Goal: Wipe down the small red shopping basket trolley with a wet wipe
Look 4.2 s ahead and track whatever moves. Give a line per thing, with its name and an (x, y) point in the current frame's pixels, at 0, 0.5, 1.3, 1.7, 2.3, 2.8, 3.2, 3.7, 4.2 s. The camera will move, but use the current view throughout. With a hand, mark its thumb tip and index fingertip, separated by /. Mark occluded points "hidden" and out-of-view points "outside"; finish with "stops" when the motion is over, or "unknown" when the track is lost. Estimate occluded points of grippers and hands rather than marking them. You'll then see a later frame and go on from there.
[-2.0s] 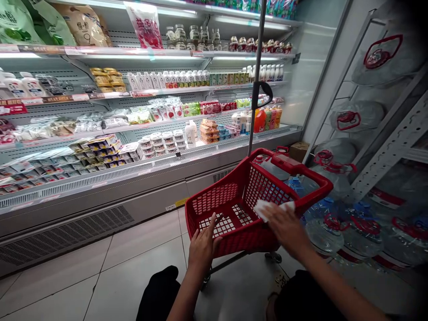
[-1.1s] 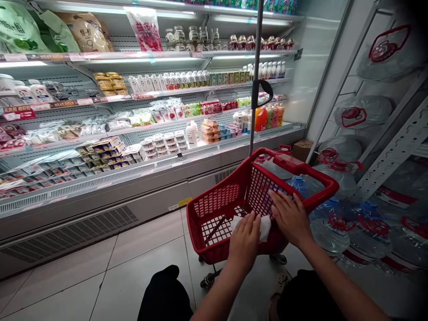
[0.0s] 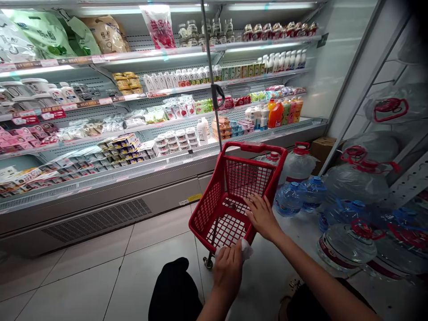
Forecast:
white wet wipe: (243, 250) (223, 249) (219, 207) (210, 200) (197, 191) (196, 189) (198, 188) (245, 230) (235, 223)
left hand: (238, 253)/(241, 241) (216, 248)/(223, 246) (221, 208)/(224, 202) (258, 233)/(258, 228) (200, 197)/(199, 183) (201, 196)/(202, 185) (202, 193)/(204, 183) (244, 237)/(249, 222) (237, 229)/(241, 217)
right hand: (249, 210)/(244, 196) (259, 208)/(252, 195) (259, 247)/(257, 224) (268, 231)/(270, 210) (265, 243)/(269, 219) (264, 245)/(268, 220) (263, 245)/(266, 221) (256, 250)/(261, 223) (254, 241)/(254, 221)

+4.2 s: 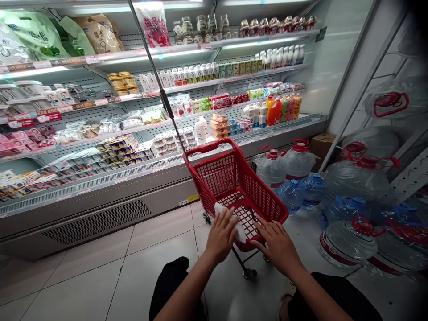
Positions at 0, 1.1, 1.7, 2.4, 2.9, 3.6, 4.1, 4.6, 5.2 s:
small red shopping trolley: (231, 194) (221, 190) (224, 189) (231, 198) (243, 198) (243, 197) (243, 196) (245, 196) (252, 198)
white wet wipe: (233, 223) (243, 221) (260, 218) (249, 208) (261, 209) (255, 210) (240, 223) (254, 210) (272, 205)
left hand: (235, 229)/(239, 217) (236, 234)/(232, 214) (233, 233)/(228, 213) (231, 240)/(224, 220) (231, 238)/(229, 222) (226, 234)/(221, 213) (222, 232)/(216, 211) (222, 236)/(224, 216) (230, 231)/(228, 212)
right hand: (253, 241)/(252, 221) (245, 237)/(231, 222) (261, 225)/(256, 218) (252, 216)/(245, 200) (266, 217)/(252, 206) (258, 220)/(246, 208) (246, 234)/(232, 224) (259, 221)/(248, 208) (276, 217)/(267, 202)

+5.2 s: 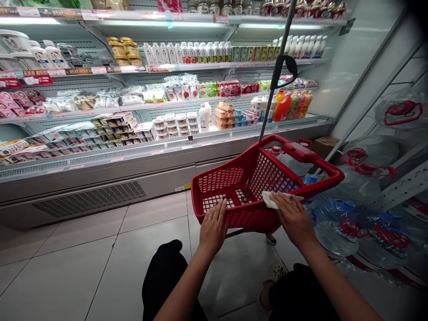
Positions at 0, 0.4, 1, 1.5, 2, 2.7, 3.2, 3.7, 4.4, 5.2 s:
small red shopping trolley: (253, 190) (250, 190) (246, 189) (244, 190) (243, 190) (243, 191) (241, 189) (239, 185) (240, 183) (233, 181)
white wet wipe: (273, 199) (279, 196) (293, 186) (282, 189) (276, 193) (266, 201) (257, 201) (261, 189) (265, 184) (235, 203)
left hand: (228, 220)/(228, 201) (237, 217)/(243, 200) (236, 221)/(241, 203) (236, 223)/(240, 205) (237, 224)/(241, 205) (237, 224)/(241, 206) (237, 222)/(240, 203) (228, 220)/(233, 204) (227, 225)/(233, 207) (220, 226)/(223, 204)
right hand: (275, 210)/(268, 196) (285, 208)/(277, 193) (294, 201)/(290, 185) (287, 202)/(282, 186) (284, 205)/(278, 190) (274, 213)/(265, 199) (266, 213)/(256, 199) (264, 201)/(258, 188) (267, 196)/(262, 182) (245, 210)/(235, 199)

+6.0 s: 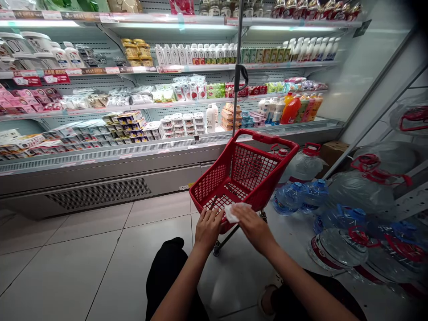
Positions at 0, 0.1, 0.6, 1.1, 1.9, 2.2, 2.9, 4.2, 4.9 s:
small red shopping trolley: (236, 180) (235, 181) (237, 183) (240, 182) (242, 183) (239, 183) (226, 187) stops
white wet wipe: (233, 212) (232, 214) (246, 218) (249, 223) (265, 224) (270, 218) (275, 218) (273, 214) (255, 208)
left hand: (222, 221)/(224, 211) (224, 221)/(226, 212) (236, 233)/(236, 214) (233, 224)/(238, 207) (229, 219)/(231, 210) (236, 224)/(239, 213) (243, 238)/(244, 214) (236, 215)/(240, 199) (239, 215)/(244, 197)
right hand: (243, 217)/(233, 205) (241, 220)/(231, 209) (242, 231)/(233, 218) (251, 237)/(243, 221) (272, 238)/(266, 223) (276, 232)/(272, 216) (272, 233)/(270, 217) (273, 226)/(271, 210) (254, 219)/(250, 203)

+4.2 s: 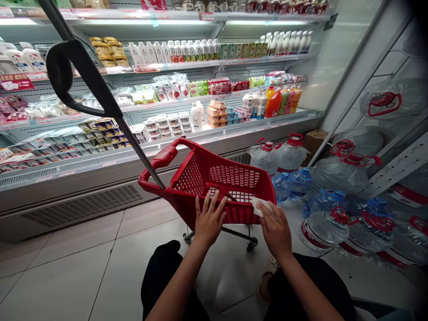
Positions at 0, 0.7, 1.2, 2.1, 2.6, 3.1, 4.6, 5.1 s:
white wet wipe: (260, 207) (243, 204) (249, 203) (208, 194) (245, 200) (261, 201) (251, 209) (246, 221)
left hand: (225, 213)/(228, 196) (228, 212)/(231, 194) (217, 208)/(220, 191) (208, 203)/(205, 181) (215, 205)/(211, 188) (211, 208)/(217, 190) (225, 218)/(232, 197) (220, 208)/(219, 191)
right hand: (261, 219)/(258, 203) (242, 214)/(237, 199) (249, 214)/(244, 198) (191, 212)/(184, 194) (239, 208)/(232, 194) (258, 209)/(252, 195) (254, 219)/(248, 204) (250, 233)/(242, 218)

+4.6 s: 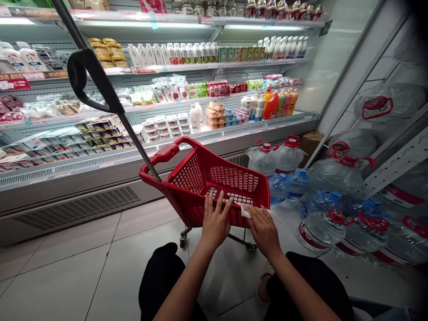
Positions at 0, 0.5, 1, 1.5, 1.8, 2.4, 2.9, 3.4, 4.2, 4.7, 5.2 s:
small red shopping trolley: (211, 187) (212, 184) (215, 180) (215, 182) (215, 185) (216, 189) (220, 187) stops
white wet wipe: (249, 210) (245, 222) (237, 227) (253, 214) (259, 212) (239, 236) (235, 234) (230, 229) (241, 197) (249, 191) (253, 187)
left hand: (224, 220)/(231, 198) (219, 209)/(218, 192) (220, 212)/(215, 195) (225, 214)/(216, 197) (224, 220)/(217, 200) (211, 227)/(206, 208) (217, 229)/(215, 210) (222, 230)/(213, 209) (224, 233)/(212, 208) (225, 230)/(217, 207) (224, 230)/(216, 207)
right hand: (252, 220)/(246, 205) (249, 234)/(241, 219) (243, 238)/(233, 224) (255, 226)/(248, 212) (261, 225)/(252, 212) (249, 247)/(236, 236) (241, 247)/(228, 238) (237, 237)/(223, 229) (247, 208)/(237, 198) (256, 202)/(245, 191) (260, 198)/(250, 186)

